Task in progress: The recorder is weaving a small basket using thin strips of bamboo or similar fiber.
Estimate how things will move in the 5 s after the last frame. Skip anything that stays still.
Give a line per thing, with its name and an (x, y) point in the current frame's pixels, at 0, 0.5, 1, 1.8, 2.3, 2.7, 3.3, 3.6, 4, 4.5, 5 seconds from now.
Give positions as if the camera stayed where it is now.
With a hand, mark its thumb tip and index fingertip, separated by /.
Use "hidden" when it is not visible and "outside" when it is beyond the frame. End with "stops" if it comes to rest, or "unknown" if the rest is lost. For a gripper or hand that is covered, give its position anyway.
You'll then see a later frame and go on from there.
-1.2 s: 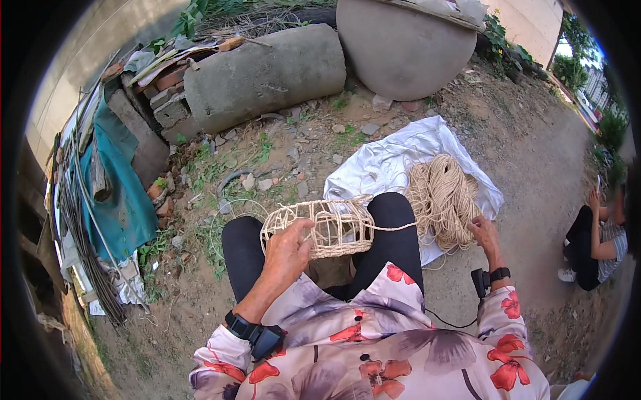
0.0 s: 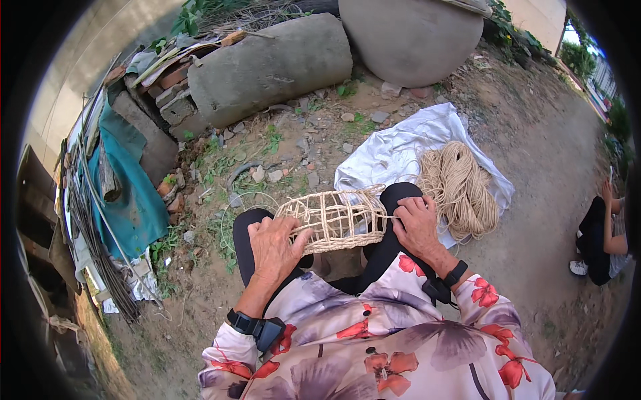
long beige weaving cord: (306, 227) (305, 229) (271, 237) (253, 226) (244, 237) (287, 228) (225, 245) (261, 278) (298, 256) (296, 252) (291, 237)
left hand: (304, 233)/(293, 230) (302, 233)/(294, 233) (259, 249)/(250, 241) (221, 251)/(213, 245) (204, 246)/(199, 254) (295, 232)/(288, 221) (147, 269)/(148, 277) (197, 261)/(189, 248) (290, 264)/(290, 263) (283, 257)/(283, 258) (268, 236)/(268, 231)
right hand: (395, 223)/(398, 213) (396, 224)/(399, 213) (395, 223)/(398, 212) (394, 228)/(398, 219) (399, 229)/(404, 220) (398, 226)/(404, 220) (399, 224)/(404, 217) (386, 230)/(385, 222) (352, 250)/(348, 235) (341, 244)/(339, 236) (334, 260)/(320, 238)

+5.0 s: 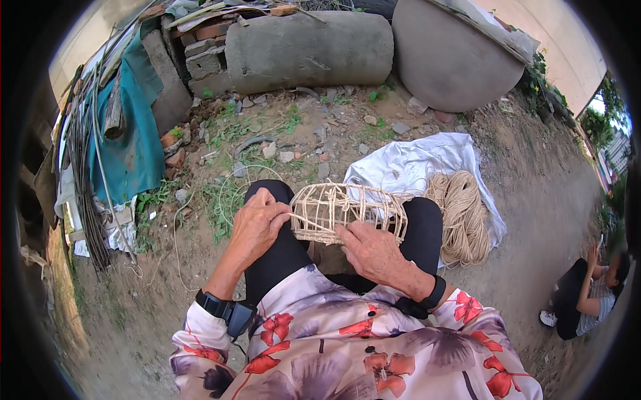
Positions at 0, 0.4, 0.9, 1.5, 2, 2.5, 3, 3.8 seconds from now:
small woven basket frame: (348, 213) (350, 214) (347, 210) (348, 215) (347, 216) (346, 212) (345, 213) (369, 210)
long beige weaving cord: (303, 220) (283, 187) (302, 186) (302, 167) (304, 184) (307, 138) (351, 202) (387, 198)
left hand: (288, 214)/(288, 208) (348, 187)/(351, 179) (345, 219)/(362, 193) (311, 225)/(315, 217) (309, 228)/(313, 219) (285, 230)/(296, 231) (325, 225)/(328, 215) (346, 224)/(367, 203)
right hand: (347, 253)/(340, 228) (343, 260)/(347, 232) (351, 244)/(352, 232) (368, 229)/(359, 208) (355, 229)/(348, 200) (320, 231)/(312, 215) (371, 214)/(363, 211) (372, 221)/(373, 219)

